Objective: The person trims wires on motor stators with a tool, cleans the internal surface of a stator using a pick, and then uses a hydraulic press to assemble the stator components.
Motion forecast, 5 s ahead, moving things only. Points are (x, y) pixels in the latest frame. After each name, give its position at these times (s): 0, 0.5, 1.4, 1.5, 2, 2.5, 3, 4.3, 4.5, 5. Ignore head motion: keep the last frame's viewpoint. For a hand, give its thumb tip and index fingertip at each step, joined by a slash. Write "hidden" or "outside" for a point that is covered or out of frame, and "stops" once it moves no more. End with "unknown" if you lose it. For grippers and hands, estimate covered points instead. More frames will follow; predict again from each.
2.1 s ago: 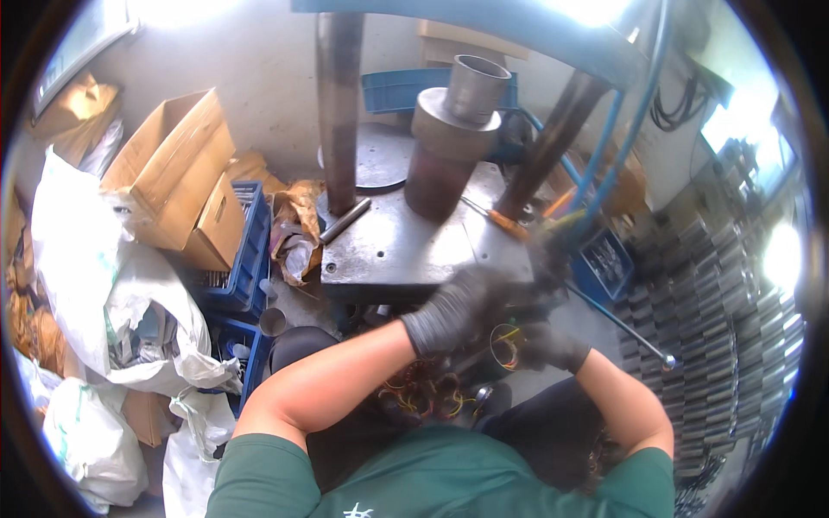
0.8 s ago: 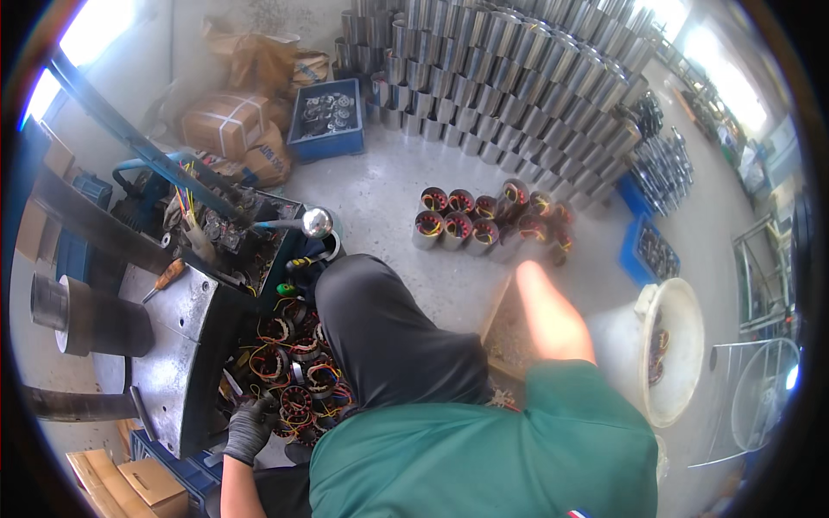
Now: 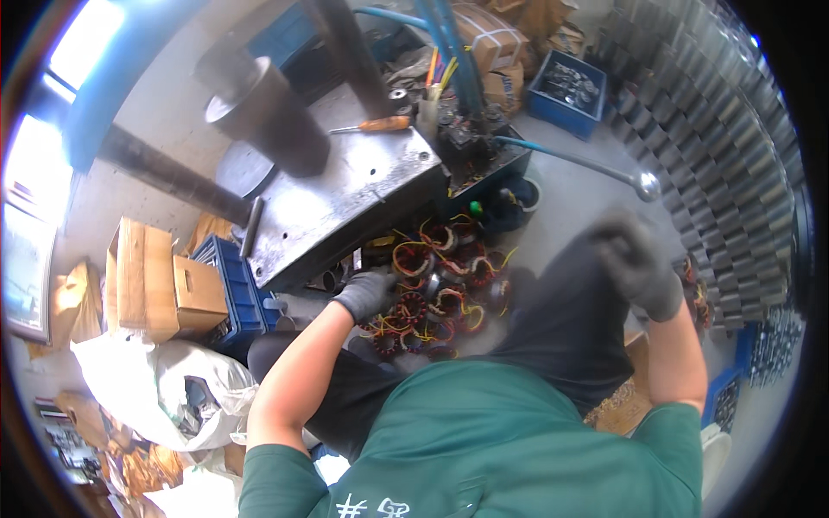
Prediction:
stator with red windings and colored wires: (412, 262) (414, 262) (388, 214) (385, 206) (371, 207) (378, 204) (377, 221) (391, 211) (391, 225) (339, 205)
left hand: (398, 301)/(401, 280) (424, 306)/(432, 273) (396, 257)/(380, 254) (390, 254)/(379, 257) (354, 217)/(353, 198) (371, 220)/(357, 194) (377, 221)/(361, 200) (385, 248)/(346, 175) (391, 251)/(356, 180) (365, 239)/(316, 178)
right hand: (599, 247)/(595, 229) (423, 237)/(416, 223) (399, 208)/(390, 211) (389, 216)/(373, 201) (370, 203)/(356, 188) (375, 216)/(374, 180) (366, 256)/(361, 201) (400, 216)/(378, 168) (404, 238)/(377, 164) (397, 182)/(390, 163)

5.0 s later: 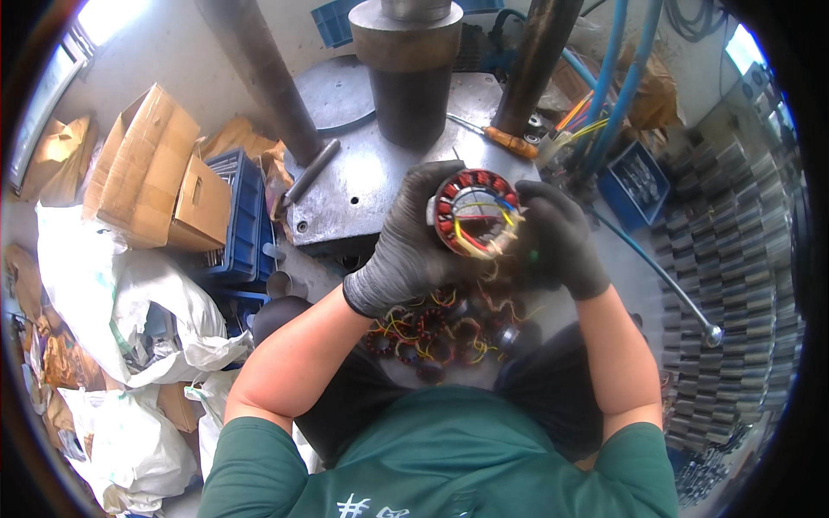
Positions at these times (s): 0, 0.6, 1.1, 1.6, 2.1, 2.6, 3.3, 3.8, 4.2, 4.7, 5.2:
stator with red windings and colored wires: (474, 214) (393, 152) (390, 154) (408, 161) (424, 168) (441, 180) (425, 163) (405, 153) (399, 151) (399, 148) (434, 176)
thin metal pick: (459, 158) (459, 158) (464, 192) (470, 243) (465, 243) (482, 238) (516, 235) (535, 188) hidden hidden hidden
left hand: (495, 269)/(457, 167) (329, 152)/(415, 148) (341, 147)/(418, 142) (358, 155)/(433, 154) (372, 162)/(445, 159) (407, 170)/(454, 167) (374, 159)/(456, 157) (359, 147)/(436, 145) (356, 148)/(433, 147) (346, 148)/(431, 139) (457, 210)/(402, 132)
right hand: (528, 217)/(518, 190) (489, 207)/(485, 189) (512, 175)/(511, 175) (469, 250)/(466, 235) (459, 247)/(464, 226) (471, 241)/(472, 227) (522, 243)/(515, 235) (557, 209)/(548, 205) (510, 210)/(506, 201) (472, 214)/(473, 191) (477, 225)/(477, 199)

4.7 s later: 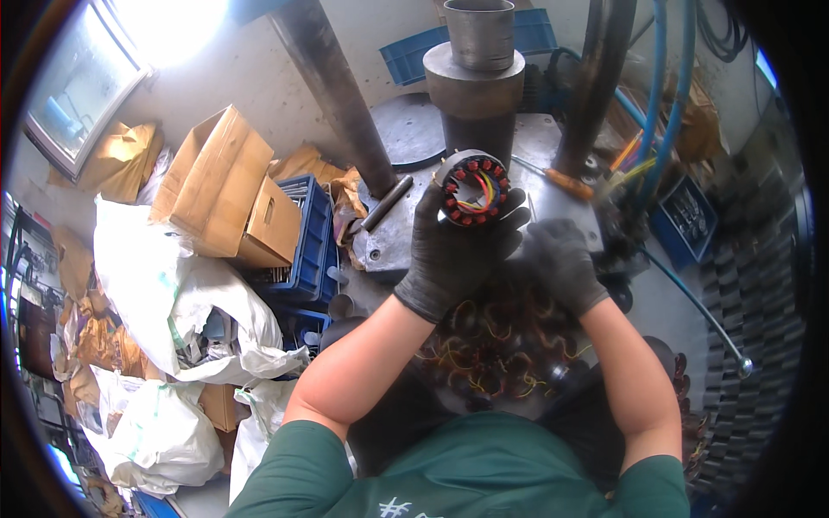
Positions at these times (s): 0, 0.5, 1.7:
stator with red windings and colored wires: (471, 189) (501, 216) (445, 12)
left hand: (425, 187)/(498, 182) (520, 248)/(474, 175) (458, 1)/(438, 6)
right hand: (532, 251)/(533, 230) (536, 262)/(537, 238) (529, 277)/(528, 254)

